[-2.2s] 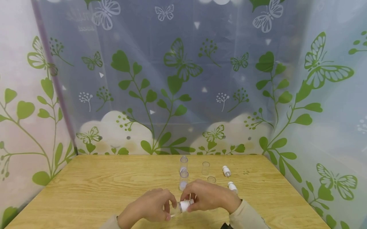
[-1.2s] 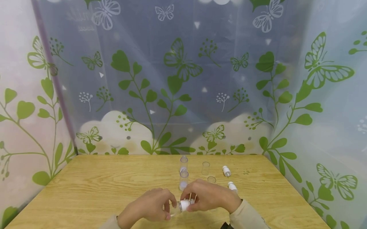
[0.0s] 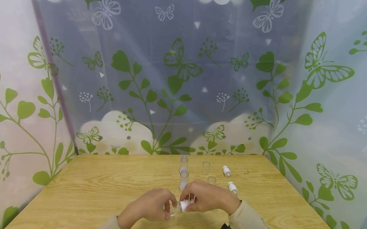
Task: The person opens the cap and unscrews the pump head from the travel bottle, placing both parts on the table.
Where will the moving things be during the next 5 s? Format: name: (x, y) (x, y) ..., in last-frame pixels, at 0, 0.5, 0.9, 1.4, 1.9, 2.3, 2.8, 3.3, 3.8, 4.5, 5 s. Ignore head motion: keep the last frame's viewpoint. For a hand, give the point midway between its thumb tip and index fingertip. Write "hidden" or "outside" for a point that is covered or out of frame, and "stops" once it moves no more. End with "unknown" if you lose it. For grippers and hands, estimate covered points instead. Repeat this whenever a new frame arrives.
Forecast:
white pump head: (186, 205) (186, 204) (187, 204) (187, 204) (188, 204) (191, 202) (196, 198) (207, 192) (227, 190) (239, 192) (242, 198)
right hand: (183, 202) (183, 198) (183, 199) (184, 202) (185, 202) (188, 200) (193, 196) (202, 191) (220, 186) (229, 187) (234, 192)

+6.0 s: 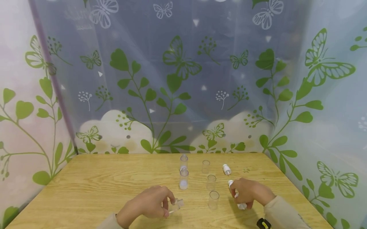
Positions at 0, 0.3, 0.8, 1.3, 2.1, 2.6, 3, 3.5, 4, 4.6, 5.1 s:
clear travel bottle: (172, 207) (172, 207) (172, 207) (172, 206) (172, 206) (172, 206) (172, 206) (171, 206) (173, 198) (179, 193) (184, 195)
left hand: (172, 206) (172, 206) (172, 206) (172, 206) (171, 206) (171, 206) (171, 205) (171, 205) (175, 199) (182, 192) (186, 193)

